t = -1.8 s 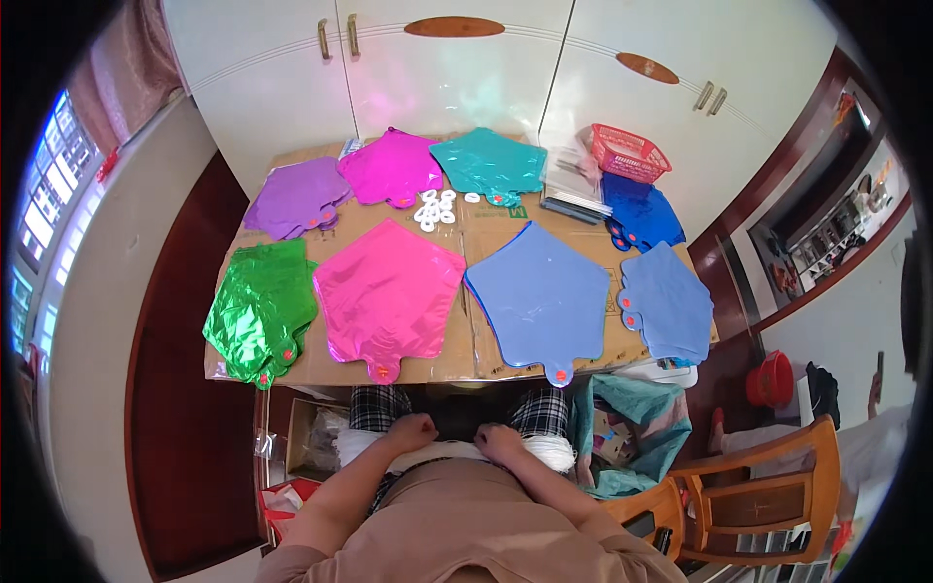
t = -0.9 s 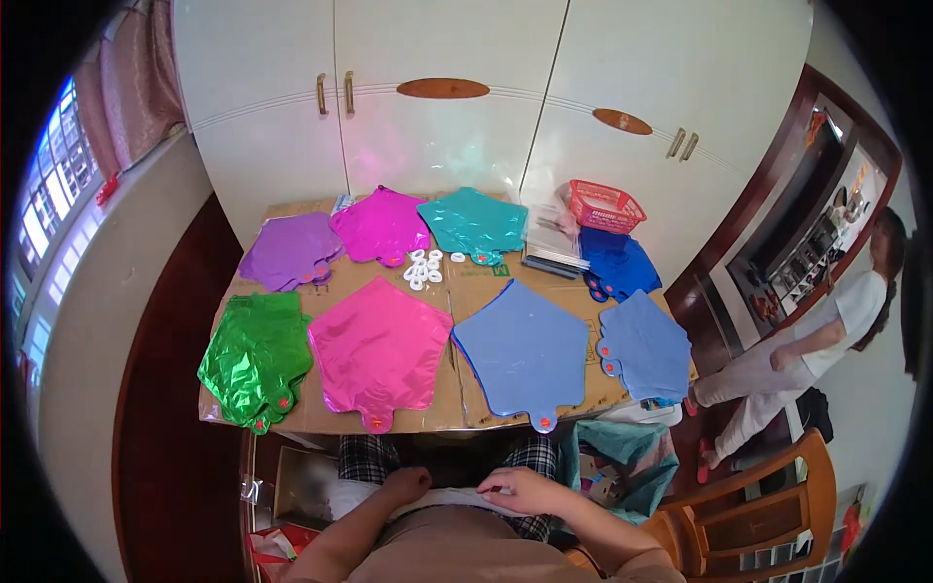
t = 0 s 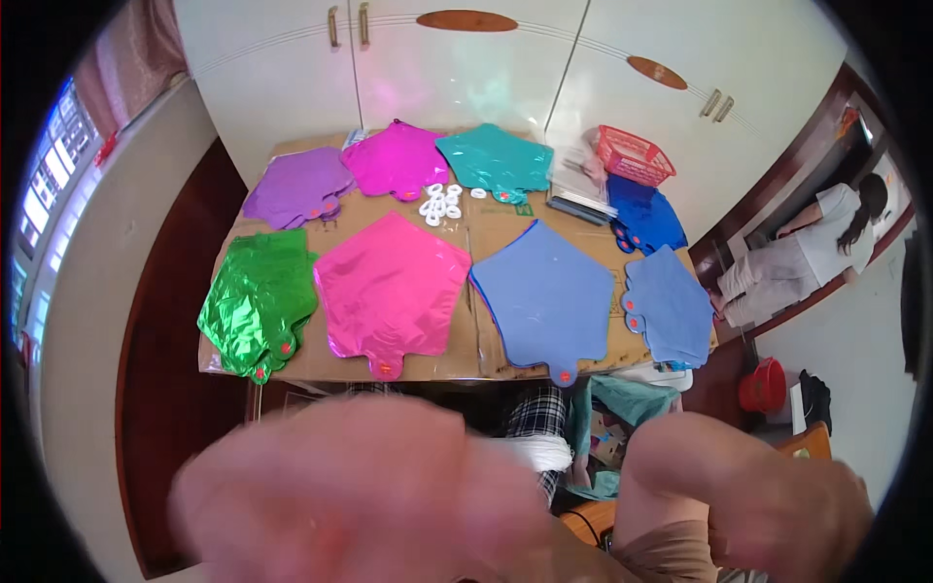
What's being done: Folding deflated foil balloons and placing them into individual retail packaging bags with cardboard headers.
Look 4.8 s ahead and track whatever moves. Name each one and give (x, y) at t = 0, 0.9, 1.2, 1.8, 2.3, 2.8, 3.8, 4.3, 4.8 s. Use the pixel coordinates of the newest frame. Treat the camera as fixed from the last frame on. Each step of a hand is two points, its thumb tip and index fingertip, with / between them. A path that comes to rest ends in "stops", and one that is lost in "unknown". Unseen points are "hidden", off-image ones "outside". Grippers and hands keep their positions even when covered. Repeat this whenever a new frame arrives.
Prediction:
stack of star foil balloons, light blue on top and pink underneath: (544, 297) (544, 297) (544, 297) (544, 297) (544, 297) (527, 307) (523, 314) (523, 313) (532, 307)
left hand: outside/(375, 548) (501, 412)/(505, 408) (536, 419)/(530, 415) (508, 336)/(507, 314) (526, 423)/(529, 416) (556, 366)/(573, 381) (560, 365)/(561, 381) stops
right hand: (733, 575)/(574, 533) (572, 272)/(573, 246) (552, 261)/(556, 247) (583, 306)/(587, 310) (591, 270)/(593, 255) (562, 271)/(571, 256) (509, 235)/(529, 232) (513, 229)/(530, 228) (588, 214)/(595, 224)

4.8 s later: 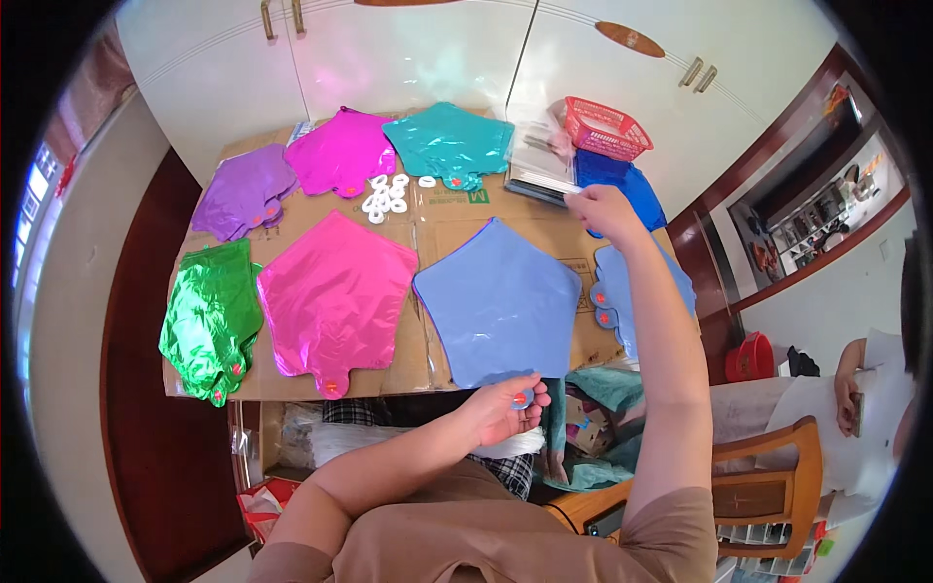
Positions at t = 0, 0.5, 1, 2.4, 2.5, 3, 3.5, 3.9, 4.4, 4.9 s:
stack of star foil balloons, light blue on top and pink underneath: (500, 306) (498, 307) (498, 307) (498, 308) (496, 308) (500, 315) (504, 324) (499, 321) stops
left hand: (534, 374)/(539, 388) (499, 408)/(513, 408) (455, 412)/(461, 393) (520, 393)/(531, 398) (526, 386)/(539, 391) (527, 390)/(531, 400) (517, 399)/(530, 408) (508, 399)/(529, 408) (524, 398)/(529, 410) (525, 397)/(529, 411)
right hand: (567, 198)/(576, 209) (544, 186)/(553, 192) (566, 188)/(570, 196) (541, 261)/(545, 245) (541, 261)/(545, 247) (546, 266)/(554, 255) (548, 277)/(544, 272) (547, 284)/(541, 278) (545, 279)/(542, 272) (470, 230)/(505, 230)

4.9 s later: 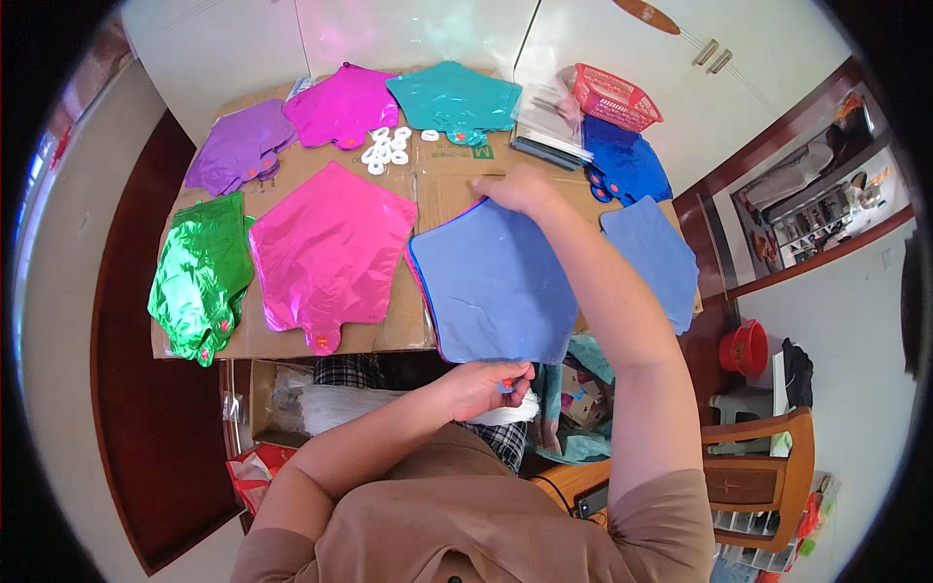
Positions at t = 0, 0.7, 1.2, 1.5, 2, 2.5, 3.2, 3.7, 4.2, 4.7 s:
stack of star foil balloons, light blue on top and pink underneath: (497, 284) (506, 287) (510, 287) (505, 284) (506, 288) (508, 287) (503, 275) (501, 262) (500, 282) (509, 276)
right hand: (474, 186)/(510, 189) (500, 193)/(520, 193) (507, 195)/(518, 198) (505, 191)/(511, 203) (508, 205)/(507, 203) (505, 202)/(505, 201) (496, 184)/(482, 162) (458, 299)/(444, 299) (467, 240)/(457, 237) (499, 258)/(495, 249)

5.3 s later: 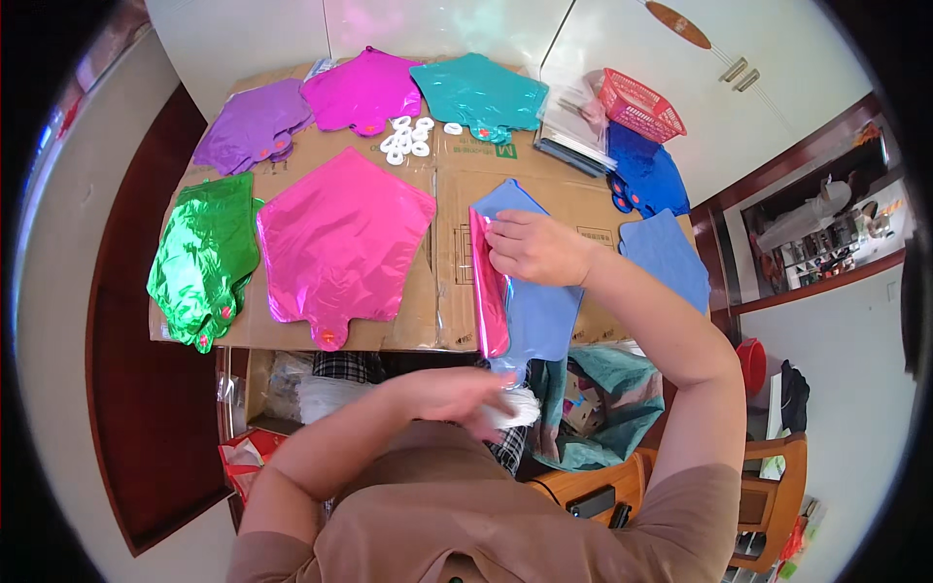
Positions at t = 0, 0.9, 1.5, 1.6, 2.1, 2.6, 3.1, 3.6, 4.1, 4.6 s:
stack of star foil balloons, light blue on top and pink underneath: (525, 280) (524, 282) (529, 283) (529, 282) (522, 282) (508, 278) stops
left hand: (511, 380)/(517, 400) (484, 310)/(491, 249) (484, 316)/(491, 247) (485, 317)/(489, 248) (484, 316)/(494, 242) (489, 316)/(500, 228) (484, 312)/(499, 230) (482, 316)/(494, 244) (482, 316)/(492, 246) (487, 297)/(491, 246)
right hand: (509, 261)/(510, 255) (518, 264)/(519, 256) (573, 328)/(547, 349) (578, 313)/(553, 332) (569, 265)/(577, 264) (517, 268)/(523, 265) (501, 267)/(505, 265) (490, 272)/(500, 272) (494, 285)/(507, 238) (492, 293)/(512, 235)

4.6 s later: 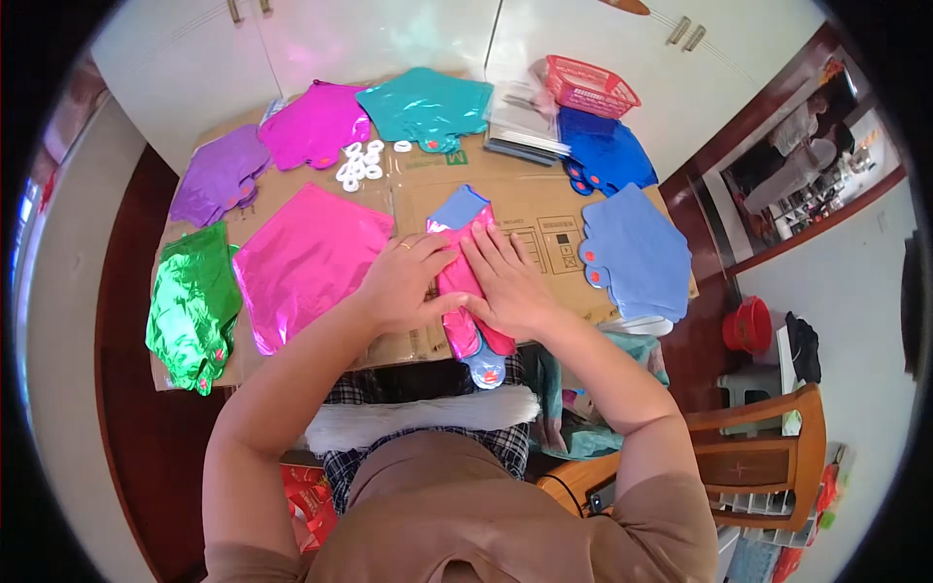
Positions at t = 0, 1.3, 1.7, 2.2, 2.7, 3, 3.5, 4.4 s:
stack of star foil balloons, light blue on top and pink underneath: (469, 280) (470, 281) (466, 280) (466, 274) (465, 274) (468, 266) (485, 244) (500, 253)
left hand: (456, 303)/(452, 253) (466, 331)/(461, 281) (463, 332)/(463, 283) (459, 335)/(459, 281) (458, 334)/(457, 280) (450, 298)/(446, 252) (471, 256)/(478, 250) (465, 233)/(474, 240)
right hand: (461, 298)/(472, 239) (476, 281)/(481, 224) (467, 289)/(474, 226) (472, 261)/(478, 256) (470, 270)/(475, 262) (473, 264)/(473, 257) (497, 239)/(491, 226) (527, 235)/(510, 213)

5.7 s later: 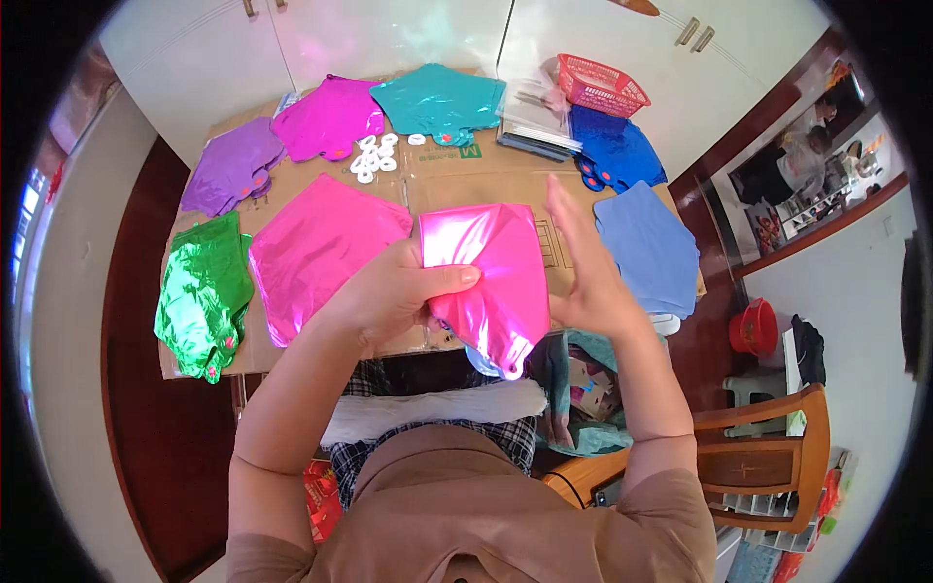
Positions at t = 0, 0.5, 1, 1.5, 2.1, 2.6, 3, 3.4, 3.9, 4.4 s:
stack of star foil balloons, light blue on top and pink underneath: (488, 277) (494, 283) (485, 320) (500, 346) (510, 281) (485, 295) (495, 276) (514, 253) (586, 206) (602, 208)
left hand: (478, 264)/(480, 260) (449, 268)/(460, 268) (457, 302)/(473, 304) (447, 312)/(474, 301) (438, 292)/(458, 286) (464, 312)/(472, 313) (452, 293)/(458, 286) (477, 277)/(474, 245) (530, 128)/(529, 122) (505, 148)/(503, 143)
right hand: (528, 279)/(544, 196) (524, 297)/(516, 288) (518, 303)/(510, 307) (557, 321)/(533, 301) (520, 304)/(519, 293) (488, 309)/(480, 298) (491, 292)/(483, 275) (509, 268)/(503, 248) (583, 215)/(579, 200) (600, 215)/(599, 203)

